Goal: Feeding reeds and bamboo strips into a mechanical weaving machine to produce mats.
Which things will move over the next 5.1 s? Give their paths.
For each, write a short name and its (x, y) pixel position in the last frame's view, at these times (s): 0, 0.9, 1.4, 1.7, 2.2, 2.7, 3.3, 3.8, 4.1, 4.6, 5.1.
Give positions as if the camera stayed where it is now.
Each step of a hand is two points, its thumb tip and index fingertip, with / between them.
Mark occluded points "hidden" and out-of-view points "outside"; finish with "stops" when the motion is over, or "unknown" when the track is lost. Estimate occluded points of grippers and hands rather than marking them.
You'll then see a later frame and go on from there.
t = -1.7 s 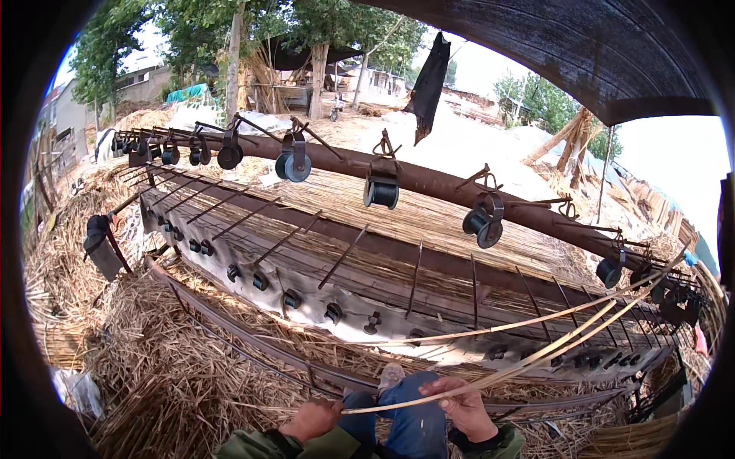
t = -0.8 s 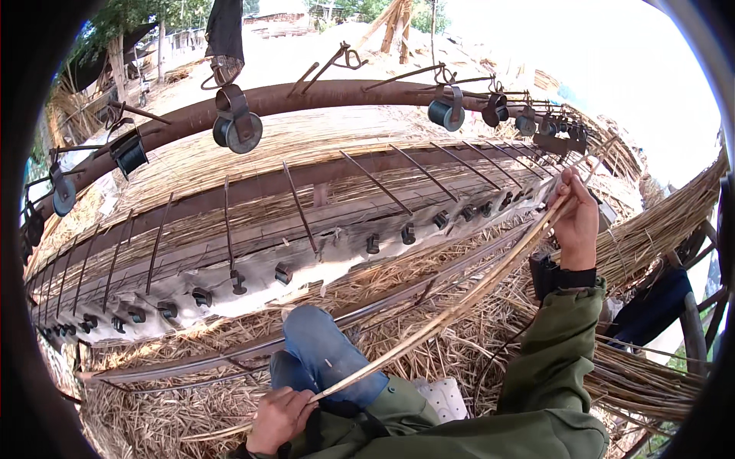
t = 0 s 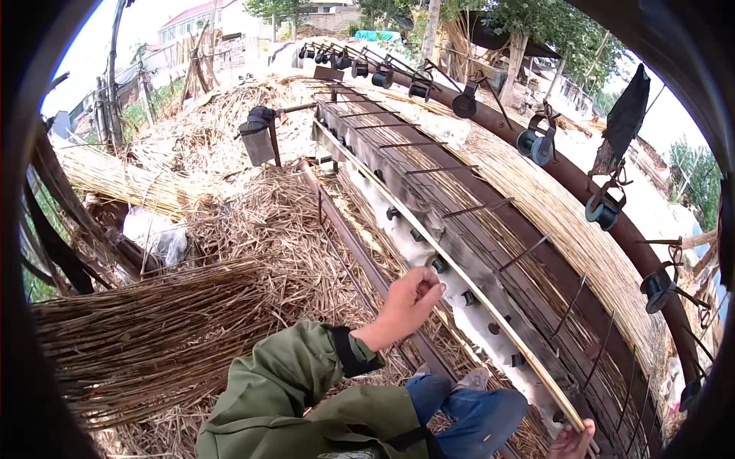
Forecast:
small bunch of pale reeds: (465, 279) (417, 221) (418, 218) (415, 217) (403, 214) (379, 164) (418, 164) hidden hidden hidden hidden
thin single reed: hidden hidden hidden hidden hidden hidden hidden (497, 405) (474, 418) (505, 437) (599, 334)
left hand: (442, 294)/(441, 284) (416, 201)/(417, 206) (432, 230)/(433, 233) (423, 224)/(426, 229) (412, 220)/(413, 229) (387, 167)/(387, 175) (418, 164)/(415, 161) (463, 354)/(465, 354) (473, 361)/(469, 355) (510, 377)/(510, 381) (524, 271)/(528, 271)
right hand: (591, 432)/(577, 432) (544, 454)/(553, 436) (476, 390)/(492, 365) (491, 389)/(492, 369) (493, 402)/(495, 383) (508, 416)/(506, 408) (502, 417)/(500, 410) (493, 418)/(498, 410) (507, 418)/(510, 411) (507, 420)/(506, 415) (492, 420)/(496, 414)

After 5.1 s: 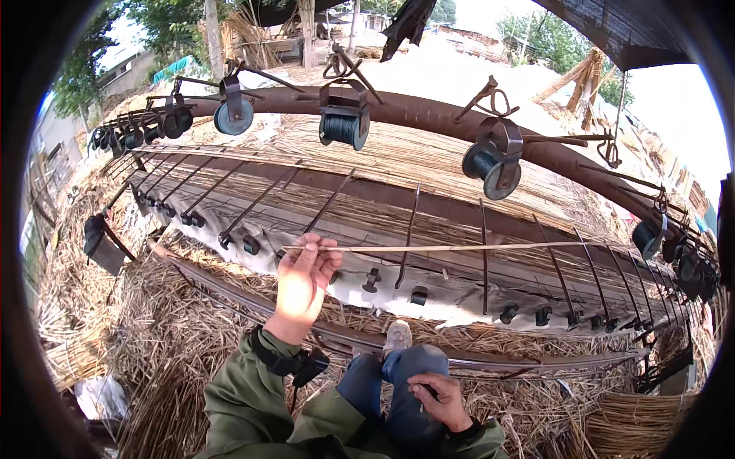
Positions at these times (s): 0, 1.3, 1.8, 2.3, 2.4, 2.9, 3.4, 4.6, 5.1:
long thick yellow reed: hidden hidden hidden (570, 421) (530, 401) (449, 425) (432, 385) (399, 417) (400, 441)
right hand: (413, 388)/(411, 382) outside unknown

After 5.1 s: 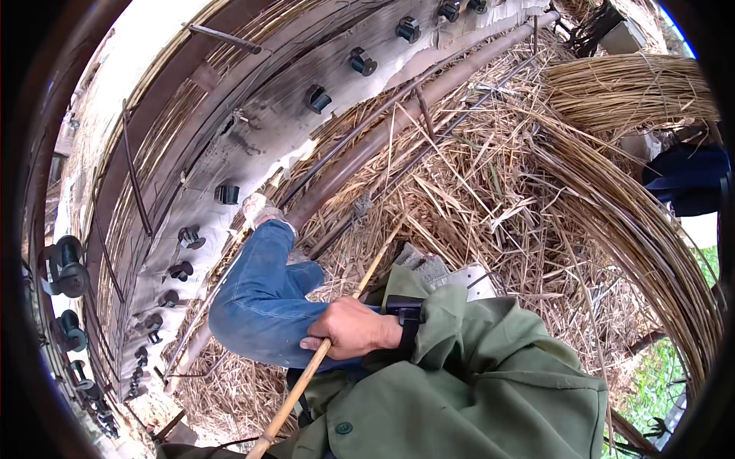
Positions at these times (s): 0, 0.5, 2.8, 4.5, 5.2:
long thick yellow reed: (308, 373) (271, 332) (293, 349) (424, 387) (338, 370)
right hand: (310, 346)/(330, 337) (321, 265)/(333, 263) (357, 242)/(361, 240) (466, 259)/(471, 260) (393, 231)/(394, 227)

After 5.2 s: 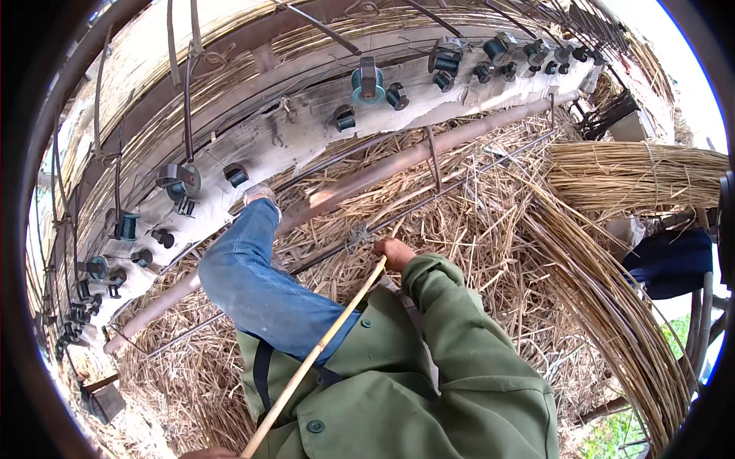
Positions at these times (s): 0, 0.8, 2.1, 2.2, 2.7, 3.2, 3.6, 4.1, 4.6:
long thick yellow reed: (308, 365) (225, 442) (295, 298) (327, 270) (327, 112) (242, 120) (133, 210) (117, 128) hidden
left hand: outside outside (140, 366)/(149, 365) (118, 375)/(129, 376) (113, 333)/(125, 327) (174, 332)/(177, 313) (197, 350)/(198, 334) (212, 351)/(216, 335) (226, 369)/(230, 352)
right hand: (381, 256)/(383, 252) (463, 307)/(462, 308) (282, 307)/(267, 291) (324, 284)/(303, 268) (285, 175)/(268, 144) (321, 79)/(316, 54) (254, 54)/(240, 45) (242, 44)/(233, 26) (228, 263)/(216, 247)

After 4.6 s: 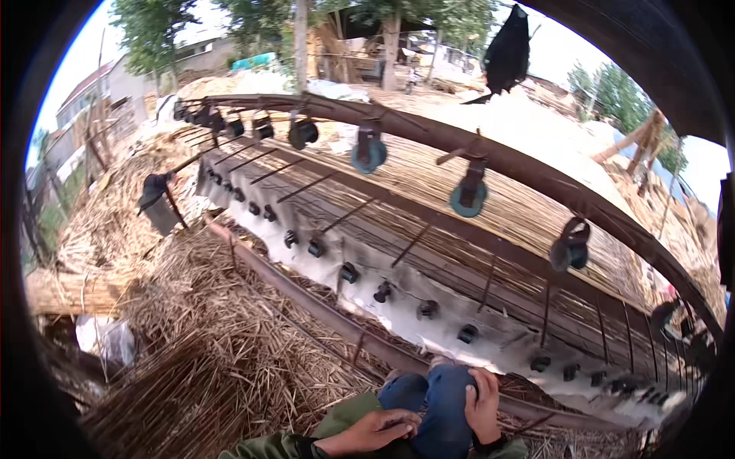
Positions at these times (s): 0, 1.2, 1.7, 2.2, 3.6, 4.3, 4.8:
handful of brownish reeds: hidden hidden hidden hidden (115, 433) (145, 412) (136, 441)
left hand: (404, 426)/(415, 421) (443, 430)/(445, 427) (439, 435)/(443, 430) (288, 407)/(285, 401) (106, 422)/(109, 430) (169, 383)/(175, 383) (127, 429)/(129, 433)
right hand: (470, 386)/(475, 373) (457, 396)/(480, 374) (462, 397)/(481, 375) (457, 366)/(452, 369) (504, 361)/(499, 360) (502, 365)/(496, 362) (516, 361)/(512, 359)

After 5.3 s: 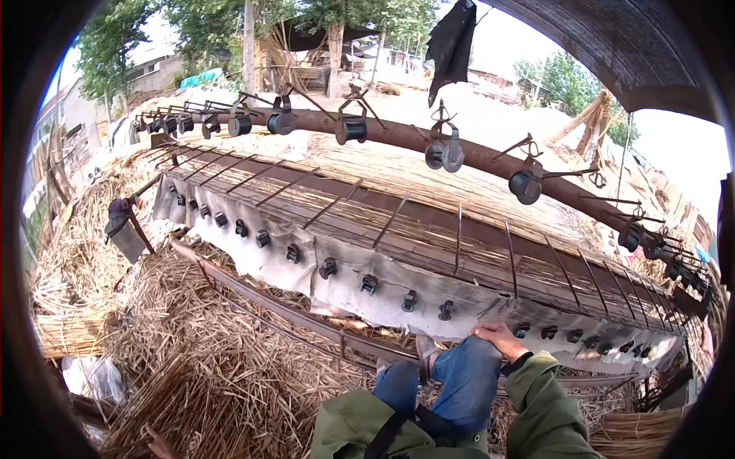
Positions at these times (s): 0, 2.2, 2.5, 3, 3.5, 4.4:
handful of brownish reeds: hidden (437, 377) (431, 390) (475, 384) (476, 362) (466, 343)
left hand: (149, 422)/(147, 424) (379, 359)/(373, 355) (383, 375)/(372, 369) (369, 352)/(370, 348) (349, 331)/(357, 332) (336, 307)/(343, 303)
right hand: (479, 331)/(475, 334) (484, 378)/(491, 358) (508, 387)/(508, 374) (542, 388)/(554, 379) (539, 376)/(536, 373) (639, 371)/(641, 366)

